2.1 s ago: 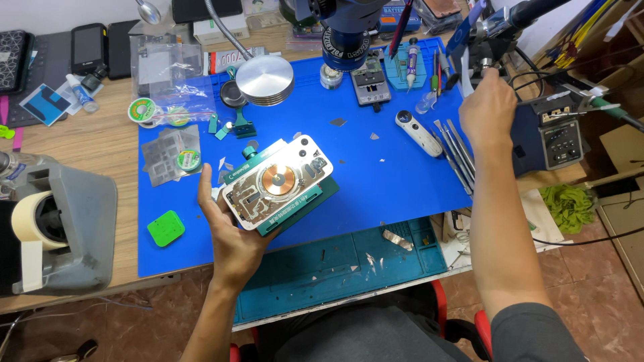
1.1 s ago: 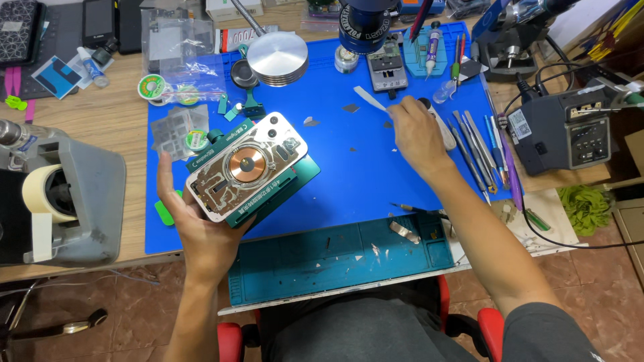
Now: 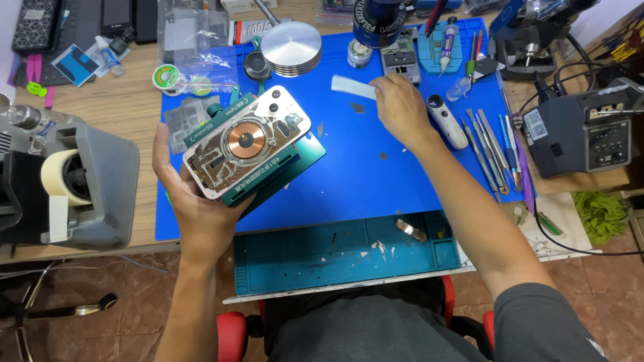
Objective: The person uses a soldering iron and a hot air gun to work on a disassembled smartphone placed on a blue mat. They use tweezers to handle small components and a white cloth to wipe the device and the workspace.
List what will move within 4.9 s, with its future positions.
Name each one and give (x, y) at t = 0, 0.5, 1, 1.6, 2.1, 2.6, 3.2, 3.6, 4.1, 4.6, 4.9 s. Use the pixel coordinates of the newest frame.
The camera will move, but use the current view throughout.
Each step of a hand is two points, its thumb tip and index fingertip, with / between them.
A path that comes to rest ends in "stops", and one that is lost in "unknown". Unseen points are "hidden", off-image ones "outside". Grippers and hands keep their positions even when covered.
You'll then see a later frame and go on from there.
opened smartphone in green clamp fixture: (248, 144) (242, 155) (243, 158) (244, 159) (259, 146) (263, 141) (287, 124) (303, 121) (315, 122) (323, 129) (339, 144)
long white plastic strip: (358, 88) (363, 158) (385, 184) (358, 91) (355, 87) (350, 152) (348, 227) (389, 182) (432, 147) (439, 152) (439, 152)
left hand: (261, 183)/(163, 128) (256, 192)/(149, 137) (258, 198)/(150, 143) (256, 198)/(151, 140) (269, 183)/(173, 124) (273, 177)/(180, 120) (297, 161)/(216, 100) (308, 157)/(233, 94) (319, 159)/(244, 96) (328, 163)/(254, 107) (344, 173)/(277, 124)
right hand: (378, 93)/(372, 86) (381, 152)/(376, 153) (401, 182)/(392, 182) (377, 93)/(373, 91) (368, 92)/(366, 94) (364, 141)/(361, 137) (368, 204)/(358, 200) (390, 182)/(380, 179) (423, 146)/(425, 138) (378, 182)/(376, 175) (370, 248)/(371, 246)

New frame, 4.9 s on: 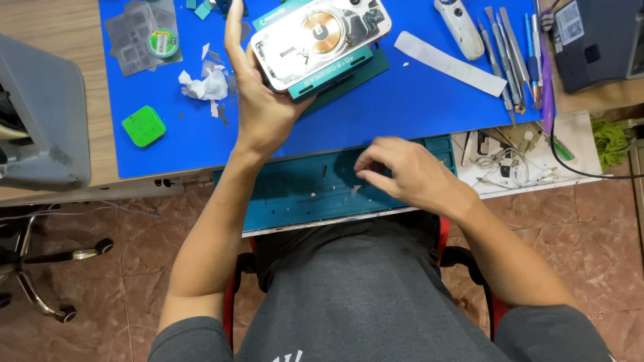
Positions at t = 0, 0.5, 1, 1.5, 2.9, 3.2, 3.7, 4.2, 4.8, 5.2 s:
opened smartphone in green clamp fixture: (321, 38) (336, 99) (333, 101) (331, 89) (326, 36) outside outside outside outside outside
crumpled white tissue: (204, 84) (204, 84) (204, 84) (204, 84) (204, 84) (204, 84) (204, 84) (204, 84) (204, 84) (241, 90)
left hand: (329, 81)/(234, 7) (340, 102)/(280, 55) (334, 110)/(253, 54) (342, 107)/(255, 38) (336, 92)/outside (344, 51)/outside (355, 66)/outside (366, 64)/(302, 0) (188, 74)/(177, 48) (226, 72)/(230, 59)
right hand: (361, 176)/(363, 174) (373, 259)/(368, 247) (377, 208)/(365, 199) (346, 242)/(341, 239) (455, 55)/(451, 49) (460, 16)/(466, 3) (429, 60)/(434, 40) outside outside outside

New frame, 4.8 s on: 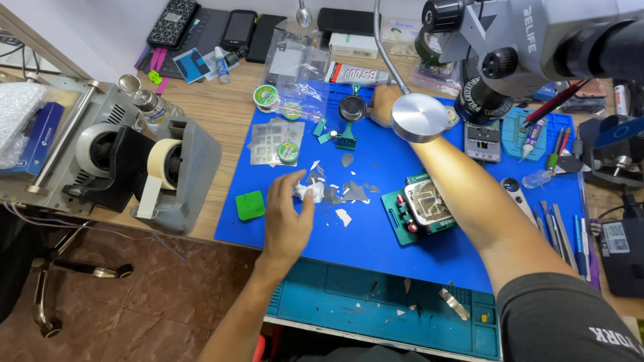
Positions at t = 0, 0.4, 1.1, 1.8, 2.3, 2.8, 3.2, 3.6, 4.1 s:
opened smartphone in green clamp fixture: (427, 205) (427, 205) (427, 205) (427, 205) (427, 205) (461, 198) (471, 195) (475, 188) (400, 160)
crumpled white tissue: (312, 191) (338, 212) (332, 228) (332, 288) stops
pile of broken back-glass shards: (348, 194) (348, 194) (348, 194) (338, 218) (355, 255) (376, 222) stops
left hand: (309, 193)/(309, 174) (333, 197)/(337, 187) (325, 197)/(319, 181) (318, 221)/(321, 201) (342, 248)/(350, 236) (415, 241)/(399, 183) (442, 239)/(412, 166) (449, 227)/(405, 157) (376, 198)/(321, 135)
right hand: (367, 112)/(375, 113) (377, 133)/(376, 131) (351, 160)/(350, 162) (349, 206)/(344, 201) (363, 212)/(353, 205) (519, 203)/(513, 189) (513, 244)/(506, 233) (480, 259)/(470, 247) (409, 185)/(409, 175)

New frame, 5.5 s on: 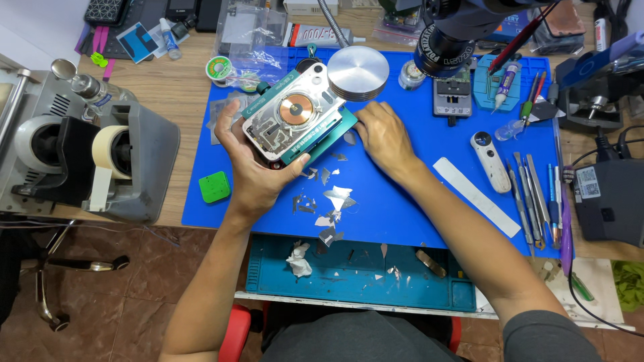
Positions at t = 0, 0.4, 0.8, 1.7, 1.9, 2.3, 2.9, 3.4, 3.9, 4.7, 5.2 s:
opened smartphone in green clamp fixture: (295, 114) (303, 114) (312, 119) (327, 120) (329, 120) (322, 111) (331, 117) (371, 134) (407, 159) stops
pile of broken back-glass shards: (328, 205) (328, 207) (330, 225) (339, 237) (338, 244) (338, 259) (338, 259) (336, 271) (333, 279) stops
left hand: (312, 156)/(234, 100) (320, 159)/(242, 102) (327, 162)/(252, 103) (338, 163)/(271, 102) (341, 166)/(275, 103) (328, 152)/(270, 96) (336, 159)/(281, 101) (379, 181)/(326, 115) (417, 201)/(364, 149) (267, 191)/(269, 172) (303, 216)/(311, 197)
right hand: (356, 125)/(357, 122) (344, 186)/(347, 185) (339, 203)/(339, 202) (360, 195)/(358, 194) (356, 237)/(351, 235) (337, 162)/(344, 157) (358, 216)/(361, 209) (351, 261)/(348, 259) (439, 196)/(440, 190) (313, 167)/(316, 169) (345, 214)/(341, 213)

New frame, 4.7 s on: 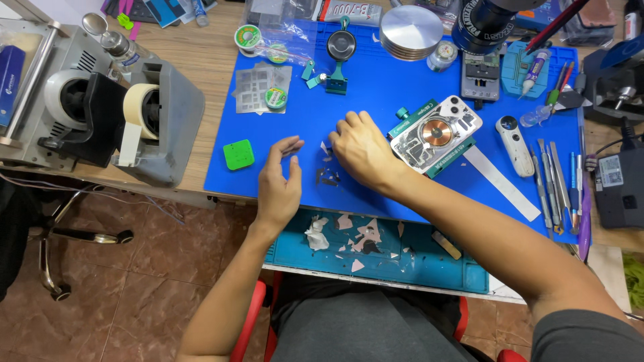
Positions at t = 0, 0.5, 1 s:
left hand: (295, 158)/(299, 138) (328, 185)/(338, 168) (311, 198)/(312, 174)
right hand: (339, 140)/(341, 143) (369, 187)/(366, 186) (351, 210)/(354, 211)

